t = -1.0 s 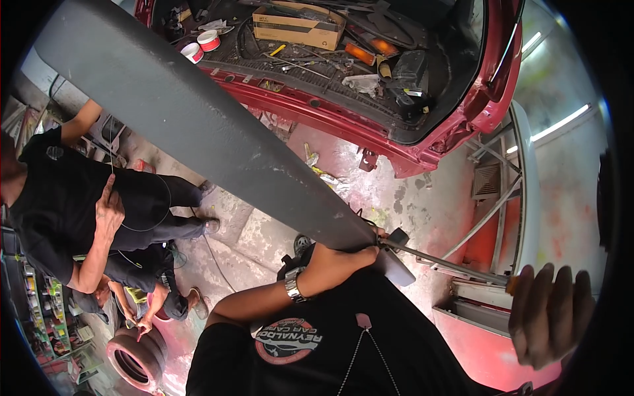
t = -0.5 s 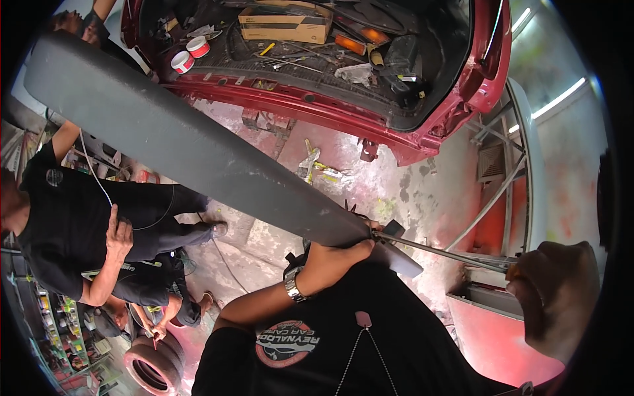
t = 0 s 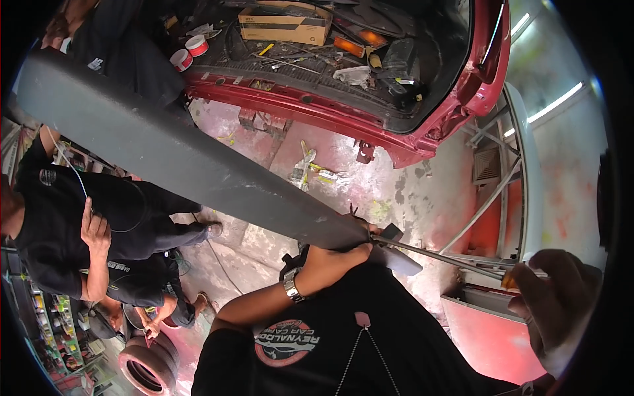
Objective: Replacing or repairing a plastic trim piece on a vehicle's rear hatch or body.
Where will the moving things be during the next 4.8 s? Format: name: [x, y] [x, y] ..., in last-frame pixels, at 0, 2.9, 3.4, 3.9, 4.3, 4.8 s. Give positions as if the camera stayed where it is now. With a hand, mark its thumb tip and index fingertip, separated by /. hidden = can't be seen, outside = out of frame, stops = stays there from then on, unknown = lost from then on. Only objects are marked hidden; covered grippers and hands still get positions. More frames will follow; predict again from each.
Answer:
long dark grey plastic trim piece: [223, 178] [219, 211] [212, 225] [281, 193] [328, 236] [351, 304]
long orange-handled screwdriver: [471, 267] hidden hidden [535, 230] [473, 215] [470, 233]
left hand: [367, 247]/[366, 240] [367, 250]/[368, 243] [369, 254]/[370, 243] [383, 244]/[380, 223] [413, 246]/[406, 225] [434, 272]/[423, 256]

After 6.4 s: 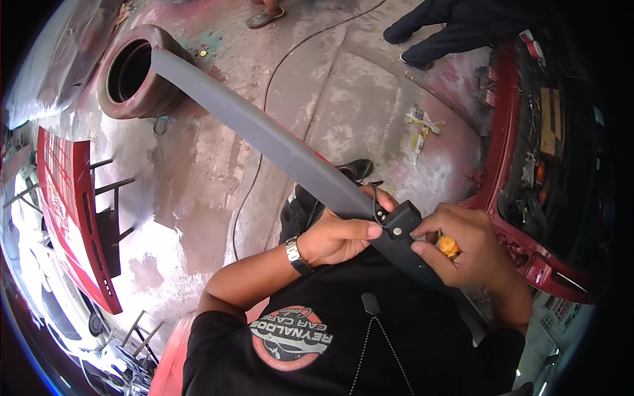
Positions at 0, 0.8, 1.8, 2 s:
long dark grey plastic trim piece: [302, 166] [248, 169] [324, 122] [353, 127]
long orange-handled screwdriver: [447, 247] [399, 270] [478, 235] [479, 223]
left hand: [376, 234]/[386, 205] [329, 251]/[348, 221] [405, 238]/[408, 217] [420, 258]/[421, 221]
right hand: [419, 248]/[426, 236] [365, 273]/[379, 259] [480, 201]/[472, 197] [451, 225]/[451, 217]

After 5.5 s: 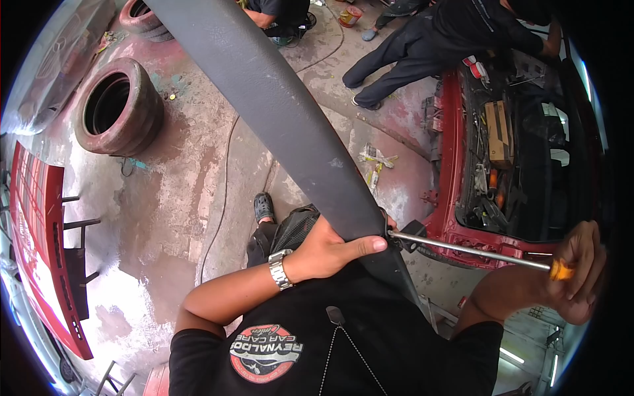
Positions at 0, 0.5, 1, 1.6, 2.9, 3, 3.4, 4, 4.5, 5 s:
long dark grey plastic trim piece: [302, 142] [295, 142] [280, 135] [184, 9] outside [82, 5] [71, 29] outside outside [145, 24]
long orange-handled screwdriver: hidden hidden [492, 281] [469, 188] [427, 185] [413, 187] [406, 207] [430, 205] [445, 210] [443, 205]
left hand: [383, 245]/[386, 226] [377, 246]/[378, 231] [356, 223]/[362, 204] [309, 123]/[316, 84] [139, 107]/[181, 94] [125, 129]/[170, 107] [132, 177]/[163, 125] [167, 156]/[196, 117] [215, 135]/[220, 131] [223, 156]/[226, 158]

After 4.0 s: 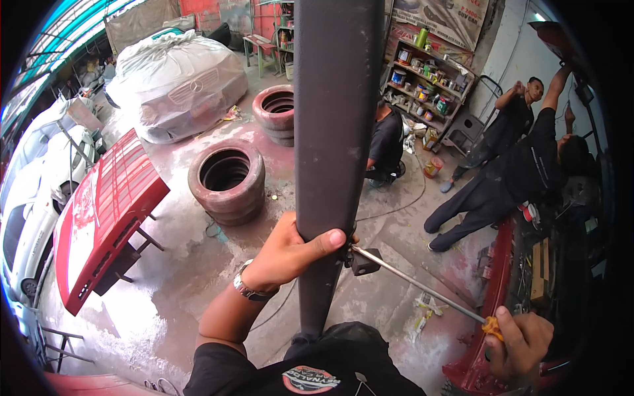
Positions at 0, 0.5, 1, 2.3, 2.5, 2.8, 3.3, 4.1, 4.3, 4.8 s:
long dark grey plastic trim piece: [333, 148] [347, 160] [347, 180] [345, 190] [351, 194] [345, 193] [335, 191] [334, 197] [341, 200] [340, 198]
long orange-handled screwdriver: [444, 299] [451, 301] [456, 306] [448, 310] [451, 314] [444, 312] [436, 316] [438, 325] stops
left hand: [344, 236]/[348, 227] [360, 237]/[353, 237] [364, 244]/[357, 248] [369, 242]/[360, 242] [368, 245]/[360, 244] [369, 246]/[361, 245] [357, 249]/[352, 229] [357, 257]/[350, 237] [365, 257]/[357, 238] [362, 253]/[357, 237]
right hand: [491, 342]/[505, 311] [502, 344]/[515, 314] [511, 346]/[521, 316] [501, 349]/[511, 331] [500, 353]/[516, 336] [505, 341]/[509, 338] [488, 361]/[496, 340] [494, 360]/[501, 344] [492, 366]/[494, 358] [490, 369]/[498, 353]

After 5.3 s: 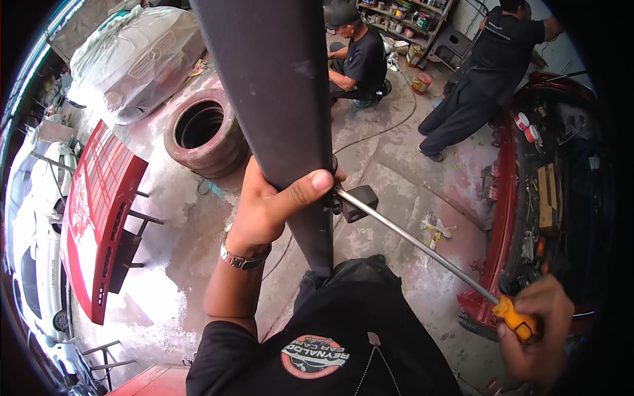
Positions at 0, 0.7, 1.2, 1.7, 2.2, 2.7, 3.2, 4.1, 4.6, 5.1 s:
long dark grey plastic trim piece: [282, 114] [272, 111] [287, 109] [277, 109] [282, 106] [271, 109] [279, 102] [292, 117] [301, 118] [289, 110]
long orange-handled screwdriver: [446, 264] [439, 263] [440, 259] [430, 249] [437, 239] [428, 245] [439, 245] [448, 259] [446, 263] [440, 244]
left hand: [321, 180]/[317, 163] [314, 172]/[309, 152] [325, 171]/[317, 148] [307, 156]/[311, 138] [325, 158]/[320, 144] [317, 167]/[311, 140] [319, 159]/[317, 147] [310, 143]/[326, 123] [335, 138]/[339, 122] [323, 133]/[327, 121]
right hand: [506, 320]/[524, 297] [501, 314]/[511, 291] [497, 313]/[501, 290] [505, 302]/[511, 275] [499, 296]/[511, 264] [497, 302]/[496, 274] [496, 304]/[497, 267] [505, 314]/[512, 281] [509, 319]/[515, 299] [502, 300]/[508, 285]

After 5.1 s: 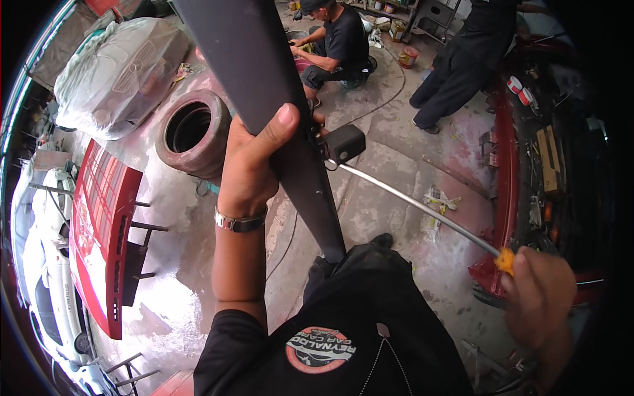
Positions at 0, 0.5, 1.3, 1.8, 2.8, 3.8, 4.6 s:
long dark grey plastic trim piece: [263, 91] [276, 101] [244, 96] [234, 95] [232, 93] [277, 95] [286, 95]
long orange-handled screwdriver: [444, 221] [438, 214] [422, 221] [416, 211] [420, 206] [421, 194] [436, 187]
left hand: [297, 109]/[307, 97] [324, 158]/[312, 114] [298, 161]/[279, 115] [261, 120]/[269, 99] [265, 111]/[269, 99] [310, 104]/[309, 103] [319, 114]/[321, 109]
right hand: [515, 283]/[521, 266] [502, 270]/[511, 246] [500, 270]/[501, 237] [485, 267]/[500, 247] [498, 267]/[509, 235] [485, 249]/[490, 237] [487, 242]/[500, 229]

